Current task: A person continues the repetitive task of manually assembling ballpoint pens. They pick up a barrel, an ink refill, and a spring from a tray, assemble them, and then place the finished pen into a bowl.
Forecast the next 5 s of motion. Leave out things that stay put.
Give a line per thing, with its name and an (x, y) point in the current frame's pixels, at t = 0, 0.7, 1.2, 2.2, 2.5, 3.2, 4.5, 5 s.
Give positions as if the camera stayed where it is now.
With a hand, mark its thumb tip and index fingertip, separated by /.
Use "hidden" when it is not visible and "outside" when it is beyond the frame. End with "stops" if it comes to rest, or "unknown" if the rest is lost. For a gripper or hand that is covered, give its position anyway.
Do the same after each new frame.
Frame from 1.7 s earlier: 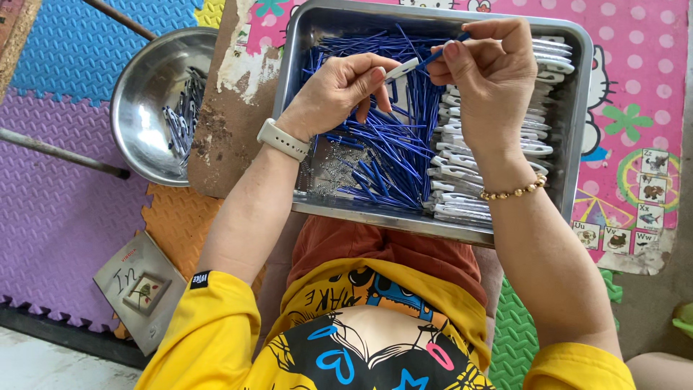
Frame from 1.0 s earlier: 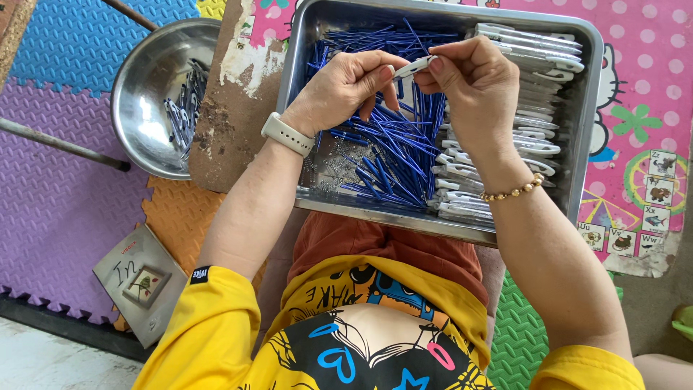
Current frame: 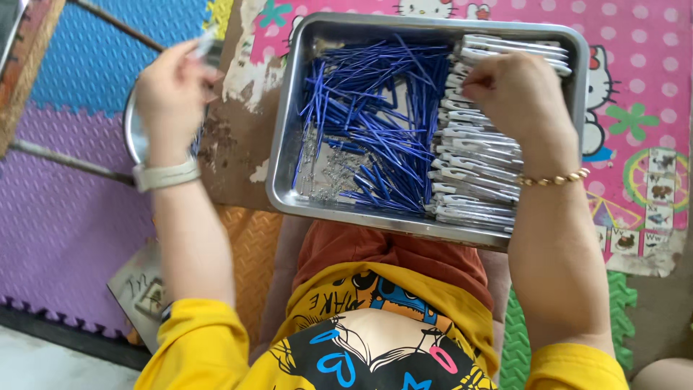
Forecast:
white pen barrel: hidden hidden (401, 72) (382, 55) (385, 59) (397, 74) (377, 52) (386, 67)
blue ink refill: hidden hidden hidden hidden hidden hidden (411, 73) (467, 44)
left hand: (193, 57)/(202, 39) (401, 82)/(409, 63) (389, 71)/(397, 68) (377, 64)/(377, 67) (379, 69)/(379, 73) (389, 79)/(398, 85) (372, 64)/(379, 64) (381, 77)/(388, 77)
right hand: (466, 90)/(467, 87) (447, 91)/(465, 79) (414, 60)/(423, 64) (362, 190)/(358, 183) (358, 158)/(355, 156) (443, 53)/(451, 44) (425, 85)/(413, 73) (486, 29)/(510, 11)

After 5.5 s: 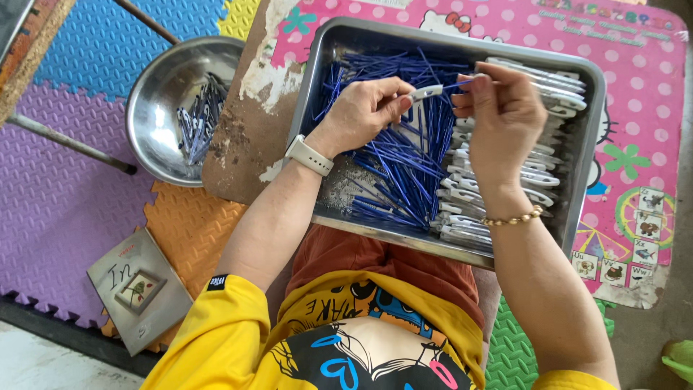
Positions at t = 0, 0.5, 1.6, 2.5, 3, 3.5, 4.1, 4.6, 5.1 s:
white pen barrel: (419, 94) (405, 68) (420, 94) (428, 95) (261, 40) hidden hidden hidden hidden
white pen barrel: hidden hidden hidden hidden hidden hidden (422, 72) (377, 56) (394, 77)
left hand: (413, 102)/(416, 106) (399, 78)/(402, 82) (412, 103)/(420, 101) (421, 109)/(428, 95) (256, 46)/(259, 39) (248, 56)/(249, 39) (416, 90)/(423, 83) (379, 65)/(376, 57) (388, 76)/(399, 84)
right hand: (479, 74)/(481, 70) (368, 174)/(359, 161) (473, 75)/(484, 74) (460, 82)/(456, 81) (497, 103)/(498, 102) (473, 125)/(476, 111) (435, 97)/(441, 87) (386, 149)/(375, 122) (450, 102)/(435, 94)

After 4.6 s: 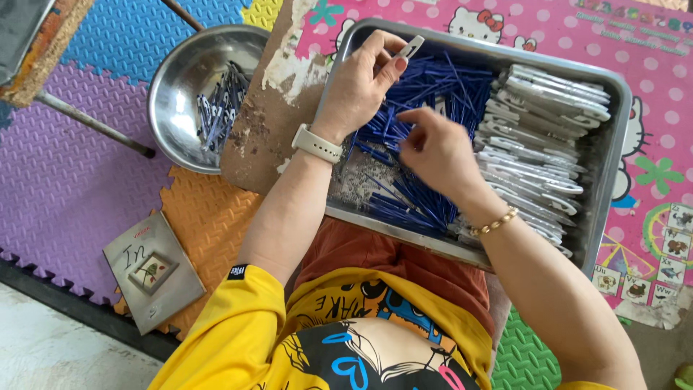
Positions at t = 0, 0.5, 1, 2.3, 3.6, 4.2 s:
white pen barrel: (406, 51) (422, 73) (421, 75) (421, 86) (451, 103) (429, 102)
blue ink refill: hidden hidden (401, 164) (436, 131) (521, 101) (472, 109)
left hand: (408, 60)/(405, 52) (417, 72)/(425, 81) (417, 72)/(417, 88) (423, 91)/(426, 93) (443, 109)/(463, 100) (426, 106)/(441, 97)
right hand: (407, 147)/(397, 119) (478, 102)/(463, 92) (403, 169)/(410, 163) (412, 139)/(413, 132) (484, 93)/(487, 86) (452, 107)/(454, 96)

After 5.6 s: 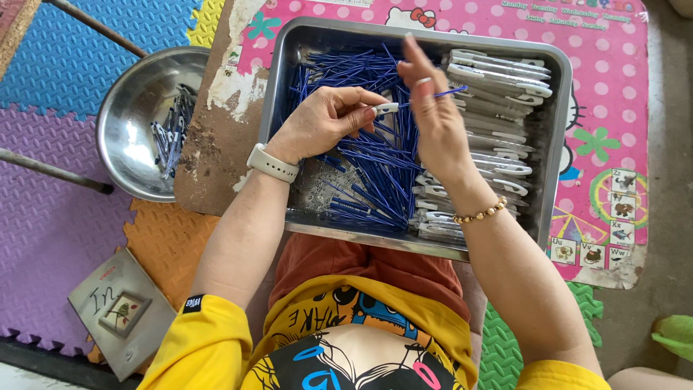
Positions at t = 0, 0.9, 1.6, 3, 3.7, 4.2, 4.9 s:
white pen barrel: (378, 109) (365, 86) (364, 87) (365, 94) (339, 68) (330, 59) (328, 50)
blue pen plunger: hidden hidden hidden (404, 88) (416, 90) (412, 107) hidden
left hand: (375, 115)/(392, 104) (362, 91)/(375, 82) (363, 92)/(375, 84) (371, 106)/(384, 88) (339, 78)/(343, 63) (328, 70)/(332, 53) (334, 62)/(336, 46)
right hand: (423, 84)/(411, 44) (333, 167)/(331, 158) (363, 143)/(353, 137) (423, 78)/(418, 77) (418, 92)/(415, 93) (413, 89)/(405, 87) (373, 147)/(365, 148)

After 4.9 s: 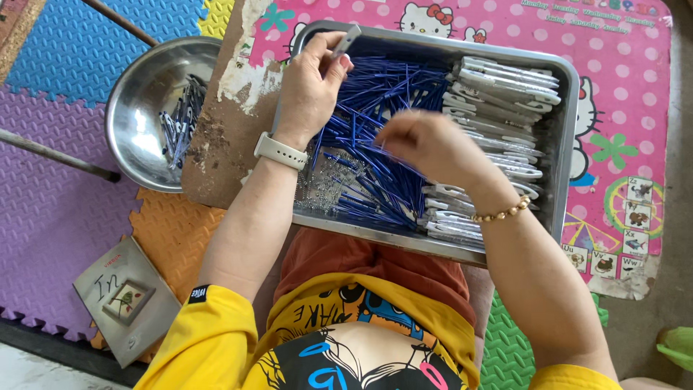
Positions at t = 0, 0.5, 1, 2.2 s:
white pen barrel: (343, 43) (366, 64) (385, 89) (383, 91)
blue pen plunger: hidden (412, 102) (425, 85) (422, 80)
left hand: (349, 56)/(352, 40) (373, 76)/(374, 60) (388, 105)/(398, 84) (388, 100)/(400, 83)
right hand: (385, 145)/(377, 145) (423, 99)/(411, 92) (441, 76)/(441, 66) (447, 75)/(444, 70)

